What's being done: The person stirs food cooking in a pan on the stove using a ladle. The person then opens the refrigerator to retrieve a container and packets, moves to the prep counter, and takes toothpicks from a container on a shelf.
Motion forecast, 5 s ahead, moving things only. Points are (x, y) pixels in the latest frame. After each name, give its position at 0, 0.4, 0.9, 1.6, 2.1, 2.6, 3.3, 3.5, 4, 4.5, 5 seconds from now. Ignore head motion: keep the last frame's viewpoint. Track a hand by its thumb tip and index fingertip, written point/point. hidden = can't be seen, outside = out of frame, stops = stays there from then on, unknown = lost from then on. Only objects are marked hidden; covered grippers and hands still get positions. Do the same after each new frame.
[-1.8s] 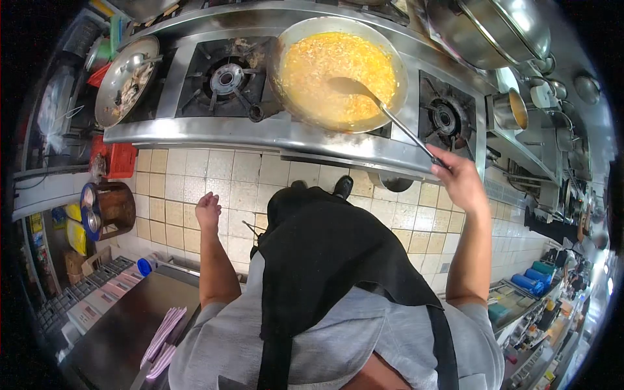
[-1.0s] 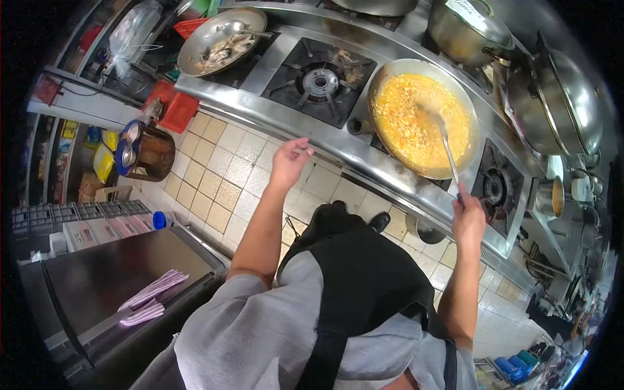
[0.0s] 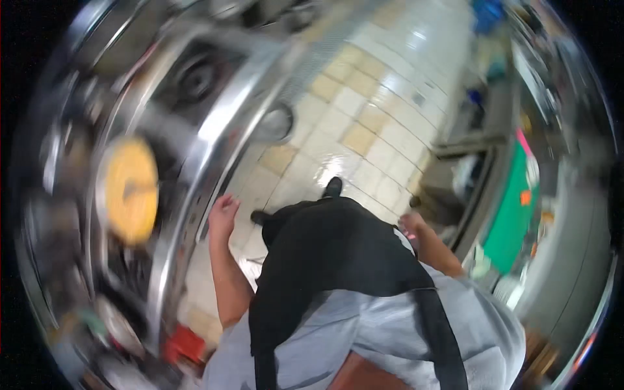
light green cloth: (480, 261) (480, 261) (480, 261) (491, 273) stops
left hand: (237, 202)/(229, 197) (305, 134)/(300, 131) (368, 66)/(365, 66) (465, 101)/(460, 98) (513, 130)/(511, 128) (486, 109)/(482, 108) (451, 110)/(448, 110) (457, 126)/(452, 125) (458, 166)/(452, 167) (452, 236)/(445, 236) (405, 270)/(401, 270)
right hand: (399, 225)/(399, 223) (413, 212)/(413, 210) (455, 210)/(453, 210) (485, 270)/(492, 269) (491, 262)/(493, 264) (398, 184)/(392, 181) (332, 106)/(331, 104) (320, 97)/(320, 96) (342, 112)/(344, 112) (372, 154)/(374, 155) (294, 178)/(298, 171)

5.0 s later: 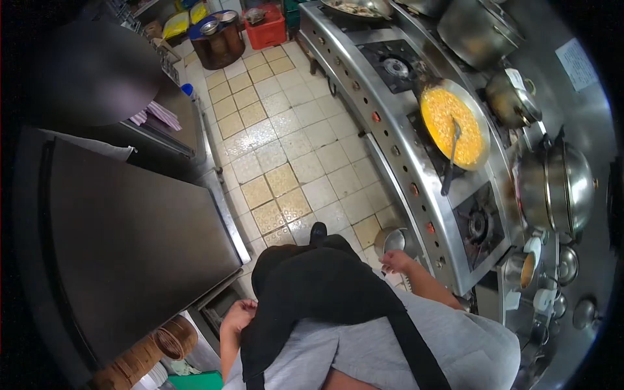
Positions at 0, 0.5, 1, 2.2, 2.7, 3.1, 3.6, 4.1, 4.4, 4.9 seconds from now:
left hand: (258, 312)/(259, 308) (221, 232)/(221, 227) (209, 109)/(211, 107) (264, 62)/(268, 62) (266, 112)/(265, 111) (336, 146)/(337, 145) (369, 196)/(369, 194) (416, 283)/(419, 279) (437, 301)/(441, 298) (514, 285)/(522, 273)
right hand: (379, 258)/(381, 262) (345, 183)/(349, 188) outside outside (255, 263)/(250, 270) (270, 284)/(268, 284) (280, 321)/(278, 320) (280, 338)/(278, 338) (312, 375)/(308, 374) (374, 376)/(367, 376)

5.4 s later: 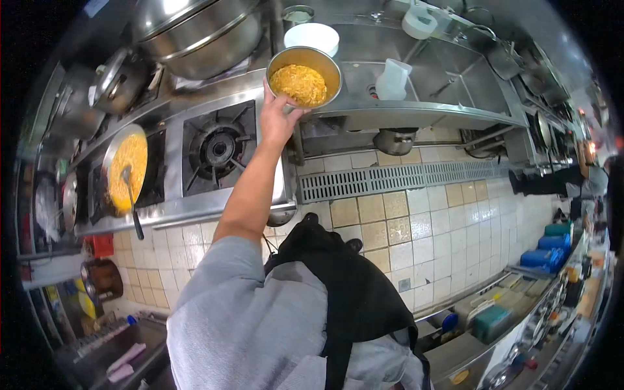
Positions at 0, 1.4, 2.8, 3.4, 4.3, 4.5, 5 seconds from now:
metal ladle with black handle: (132, 201) (132, 201) (132, 201) (132, 201) (129, 199) (135, 187) (142, 161)
small steel pot of yellow food: (303, 80) (277, 189) (206, 137) stops
left hand: (305, 111)/(291, 106) (267, 229)/(254, 222) (205, 222)/(179, 212) (242, 325)/(236, 324) (207, 346)/(209, 344) (191, 338)/(191, 336) (194, 329)/(197, 328)
right hand: (388, 304)/(385, 307) (265, 196)/(264, 193) (375, 251)/(378, 252) (361, 267)/(362, 266) (132, 237)/(134, 217) (138, 221)/(136, 204) (134, 189)/(136, 176)

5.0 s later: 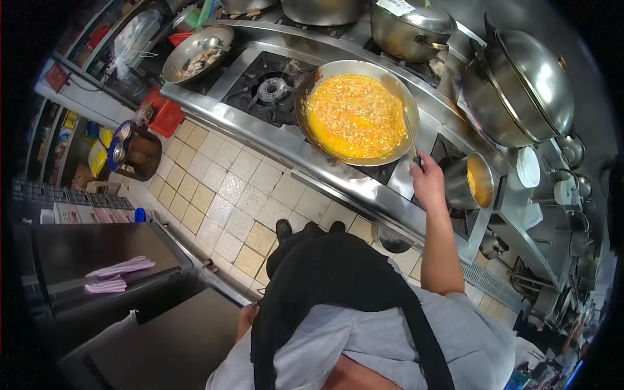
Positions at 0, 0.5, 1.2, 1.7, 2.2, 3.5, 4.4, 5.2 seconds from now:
metal ladle with black handle: (411, 136) (380, 132) (366, 141) (355, 118) (386, 179) (403, 120) (375, 168) (355, 148)
left hand: (254, 298)/(255, 297) (217, 216)/(215, 214) (227, 227)/(225, 226) (249, 167)/(242, 151) (280, 126)/(274, 108) (284, 135)/(276, 119) (285, 134)/(278, 120) (283, 124)/(276, 109)
right hand: (411, 165)/(416, 153) (397, 180)/(403, 161) (369, 188)/(376, 173) (370, 162)/(370, 142) (416, 237)/(416, 210) (395, 155)/(402, 147) (366, 190)/(374, 179) (370, 186)/(370, 173)

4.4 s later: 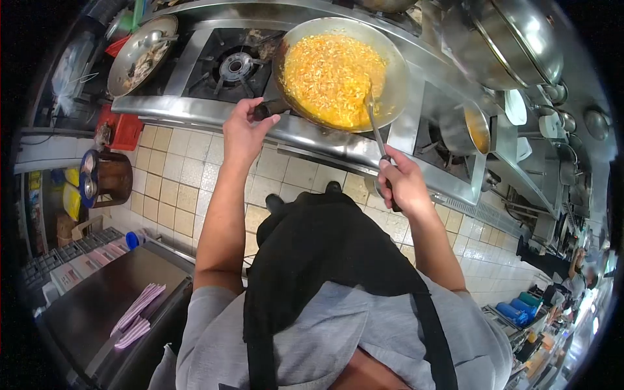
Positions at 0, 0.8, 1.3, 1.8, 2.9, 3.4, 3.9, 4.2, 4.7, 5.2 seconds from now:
metal ladle with black handle: (376, 132) (349, 113) (352, 63) (421, 130) (364, 104) (369, 118) hidden hidden hidden hidden
refrigerator door: (187, 388) (187, 388) (187, 388) (187, 388) (187, 388) (187, 388) (187, 388) (187, 388) (187, 388) outside
left hand: (274, 117)/(261, 102) (269, 106)/(255, 90) (265, 105)/(252, 88) (267, 103)/(252, 86) (237, 218)/(228, 213) (244, 192)/(240, 186) (315, 214)/(311, 208) (394, 227)/(391, 217) (435, 257)/(434, 255) (439, 303)/(439, 300)
right hand: (383, 164)/(385, 148) (385, 158)/(379, 141) (384, 104)/(379, 85) (476, 176)/(468, 153) (387, 152)/(390, 131) (405, 257)/(410, 255) (361, 321)/(358, 320) (378, 335)/(376, 334) outside outside

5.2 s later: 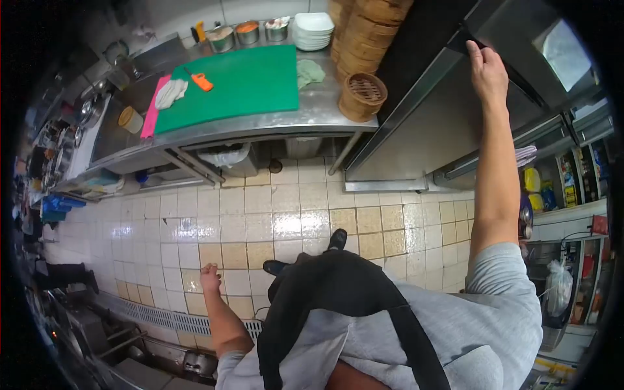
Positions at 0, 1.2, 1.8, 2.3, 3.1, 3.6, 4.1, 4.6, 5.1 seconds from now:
refrigerator door: (444, 122) (510, 205) (534, 189) (534, 189) (532, 204) (528, 206) (520, 206) (518, 208) (516, 209)
small clear plastic bag of food: hidden (502, 205) (501, 201) (534, 202) (547, 208) stops
clear plastic bin with red packets: hidden (500, 204) (500, 204) (500, 204) (501, 208) (501, 210) (500, 209) (510, 203) (474, 182)
left hand: (216, 264)/(214, 263) (378, 158)/(374, 155) (397, 169)/(395, 164) (415, 171)/(411, 165) (498, 194)/(486, 186) (500, 194)/(494, 190) (502, 195)/(498, 198) (509, 190)/(506, 192) (465, 176)/(456, 164)
right hand: (469, 44)/(479, 57) (539, 257)/(539, 259) (502, 199)/(506, 199) (536, 200)/(545, 193) (548, 245)/(560, 254) (536, 240)/(551, 253) (527, 243)/(539, 256) (525, 239)/(539, 253) (504, 238)/(504, 240)

